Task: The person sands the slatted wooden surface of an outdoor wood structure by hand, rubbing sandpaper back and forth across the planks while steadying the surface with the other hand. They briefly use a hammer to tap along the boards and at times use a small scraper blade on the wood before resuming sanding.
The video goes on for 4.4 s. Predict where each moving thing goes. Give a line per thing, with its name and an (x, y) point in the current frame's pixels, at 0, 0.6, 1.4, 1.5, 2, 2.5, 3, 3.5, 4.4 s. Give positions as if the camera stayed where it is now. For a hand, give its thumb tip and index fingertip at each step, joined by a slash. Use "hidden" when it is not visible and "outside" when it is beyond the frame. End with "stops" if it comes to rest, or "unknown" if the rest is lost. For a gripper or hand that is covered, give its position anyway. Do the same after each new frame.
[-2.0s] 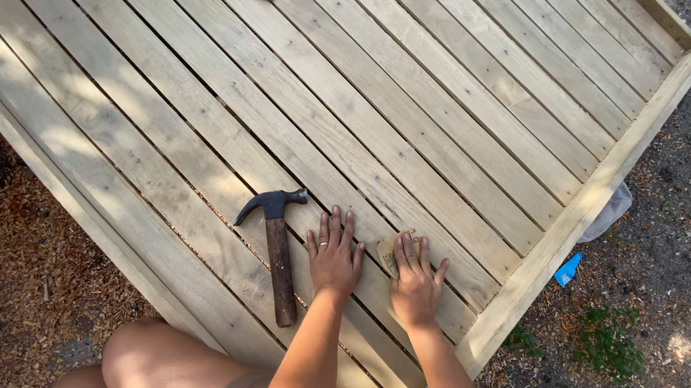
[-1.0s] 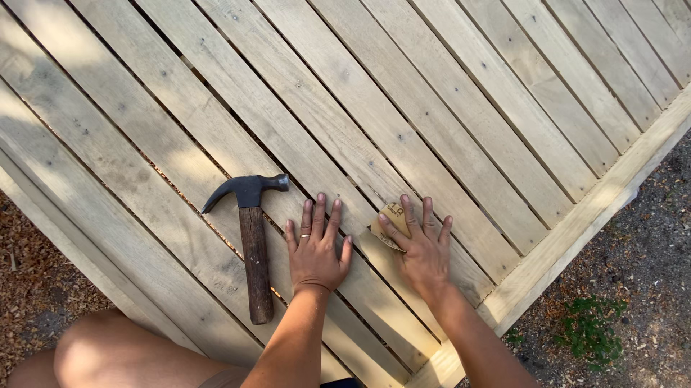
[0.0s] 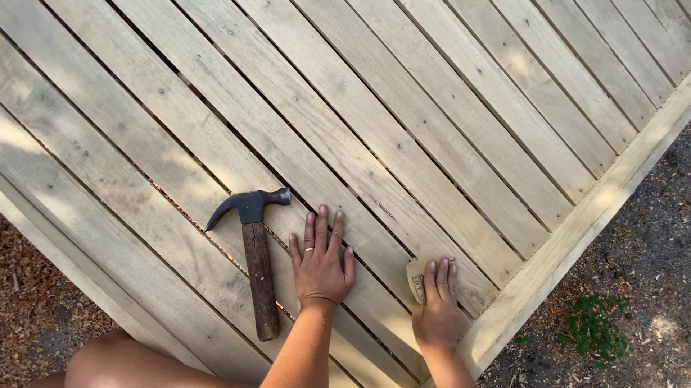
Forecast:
worn, creased piece of sandpaper: (425, 277) (434, 256) (414, 244) (410, 247) (407, 264) (358, 237) (337, 179) (336, 191) (352, 185)
left hand: (346, 249)/(338, 210) (343, 251)/(333, 214) (345, 250)/(347, 211) (334, 220)/(334, 181) (287, 114)/(288, 77) (271, 109)/(274, 71) (270, 107)/(272, 68) (272, 101)/(273, 64) (276, 108)/(278, 67)
right hand: (422, 294)/(435, 257) (414, 260)/(437, 240) (397, 253)/(425, 226) (400, 261)/(429, 233) (392, 280)/(417, 256) (336, 257)/(364, 225) (329, 193)/(344, 172) (331, 215)/(347, 186) (333, 192)/(362, 178)

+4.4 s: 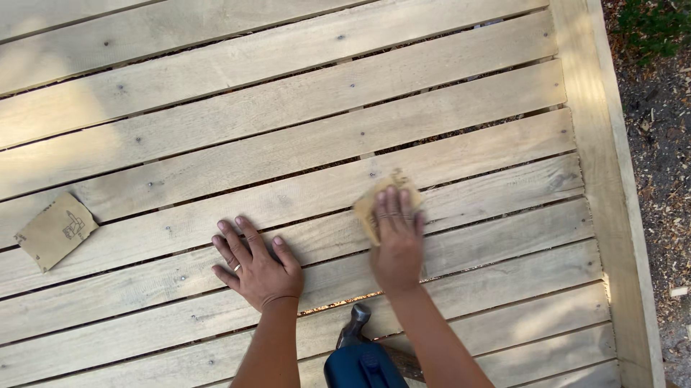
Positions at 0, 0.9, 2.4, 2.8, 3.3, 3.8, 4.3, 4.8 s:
worn, creased piece of sandpaper: (384, 205) (525, 189) (199, 261) (294, 237) (361, 186) (249, 215) (309, 193) (293, 232)
left hand: (277, 239)/(238, 218) (274, 238)/(235, 218) (218, 268)/(197, 244) (292, 249)/(299, 224) (358, 202)/(368, 174) (259, 228)/(253, 197) (312, 227)/(309, 199) (292, 244)/(292, 215)
right hand: (380, 226)/(384, 194) (507, 210)/(522, 183) (403, 193)/(425, 162) (419, 201)/(423, 173) (412, 203)/(424, 174) (406, 206)/(420, 177) stops

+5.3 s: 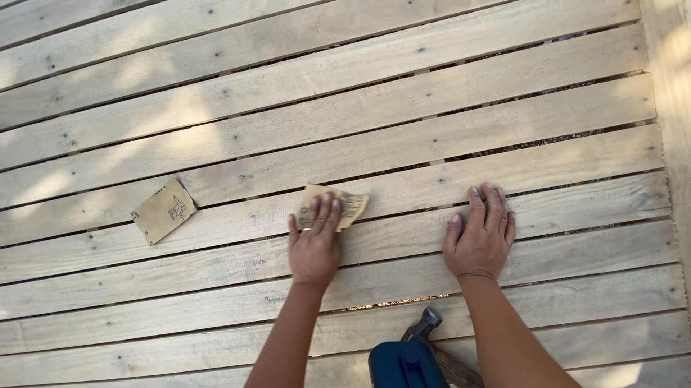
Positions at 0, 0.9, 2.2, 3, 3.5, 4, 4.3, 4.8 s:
worn, creased piece of sandpaper: (334, 207) (187, 228) (494, 158) (414, 201) (469, 193) (504, 181) (531, 168) (470, 183)
left hand: (333, 223)/(344, 195) (208, 229)/(189, 213) (485, 172)/(516, 141) (407, 222)/(431, 195) (458, 210)/(491, 188) (489, 198)/(522, 178) (520, 184)/(547, 165) (460, 200)/(488, 179)
right hand: (455, 217)/(473, 189) (438, 219)/(454, 194) (566, 218)/(591, 191) (544, 221)/(567, 193) (541, 222)/(564, 193) (537, 222)/(560, 193) (537, 221)/(566, 192) (537, 221)/(573, 195)

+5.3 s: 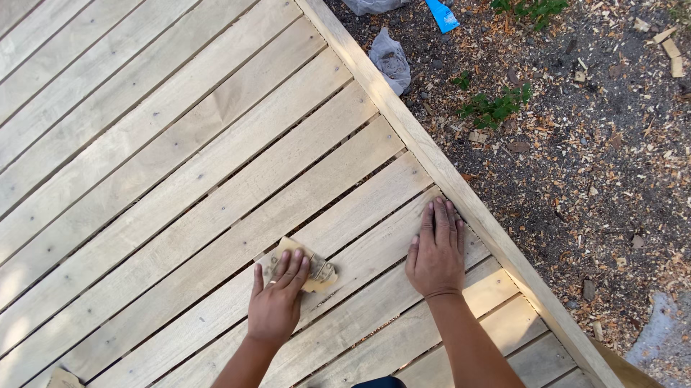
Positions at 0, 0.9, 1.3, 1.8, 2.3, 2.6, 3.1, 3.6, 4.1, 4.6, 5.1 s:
claw hammer with wooden handle: outside outside outside outside outside outside outside outside (252, 275) (251, 254) (239, 233)
worn, creased piece of sandpaper: (299, 266) (383, 190) (207, 276) (254, 244) (352, 175) (339, 184) (149, 356) (265, 250) stops
left hand: (302, 279)/(311, 248) (377, 208)/(398, 181) (223, 278)/(203, 257) (253, 261)/(250, 230) (361, 192)/(354, 158) (334, 205)/(345, 163) (155, 368)/(132, 358) (285, 267)/(260, 244) stops
right hand: (417, 237)/(432, 202) (423, 236)/(437, 203) (425, 237)/(438, 200) (432, 234)/(443, 196) (436, 229)/(448, 191) (443, 220)/(454, 182) (383, 365)/(384, 322) (417, 369)/(421, 343) (350, 262)/(361, 246) (321, 241)/(338, 238) (307, 225)/(325, 222)

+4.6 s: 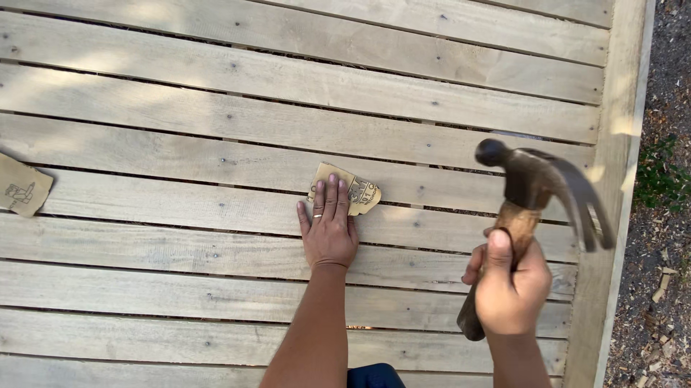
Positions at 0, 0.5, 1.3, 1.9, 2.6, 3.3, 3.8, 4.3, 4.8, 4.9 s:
claw hammer with wooden handle: (518, 221) (543, 202) (396, 330) (404, 326) (404, 326) (428, 191) (304, 170) (319, 236) (305, 304) (305, 304)
worn, creased piece of sandpaper: (345, 190) (347, 189) (354, 184) (455, 187) (356, 215) (331, 215) (331, 215) (331, 215) (328, 210) (327, 200)
left hand: (347, 217)/(342, 179) (349, 213)/(343, 176) (357, 207)/(352, 174) (225, 207)/(192, 190) (232, 219)/(195, 198) (245, 209)/(208, 188) (253, 195)/(222, 174) (255, 200)/(223, 177) (251, 209)/(220, 187) (251, 211)/(218, 190)
right hand: (500, 241)/(490, 245) (528, 227)/(517, 231) (401, 346)/(424, 335) (451, 194)/(460, 175) (368, 274)/(375, 231) (451, 237)/(436, 239) (355, 176)/(364, 195) (367, 255)/(377, 250) (377, 217)/(378, 182) (378, 203)/(380, 183)

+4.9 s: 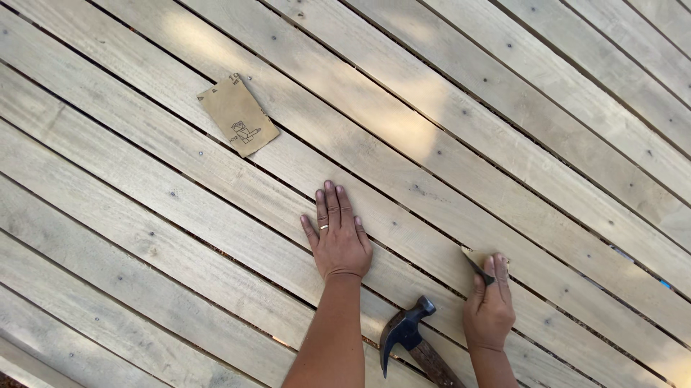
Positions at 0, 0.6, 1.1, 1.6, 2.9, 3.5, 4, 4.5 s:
worn, creased piece of sandpaper: (483, 263) (547, 282) (502, 244) (395, 179) (556, 296) (690, 357) (678, 359) (609, 279)
left hand: (355, 219)/(338, 186) (343, 226)/(324, 193) (335, 225)/(317, 192) (330, 221)/(311, 187) (451, 229)/(448, 192) (461, 266)/(471, 232) (453, 265)/(464, 230) (448, 262)/(458, 226)
right hand: (473, 271)/(483, 254) (509, 284)/(526, 267) (482, 270)/(482, 241) (379, 201)/(375, 174) (491, 303)/(498, 278) (581, 333)/(595, 319) (577, 339)/(601, 332) (522, 271)/(537, 255)

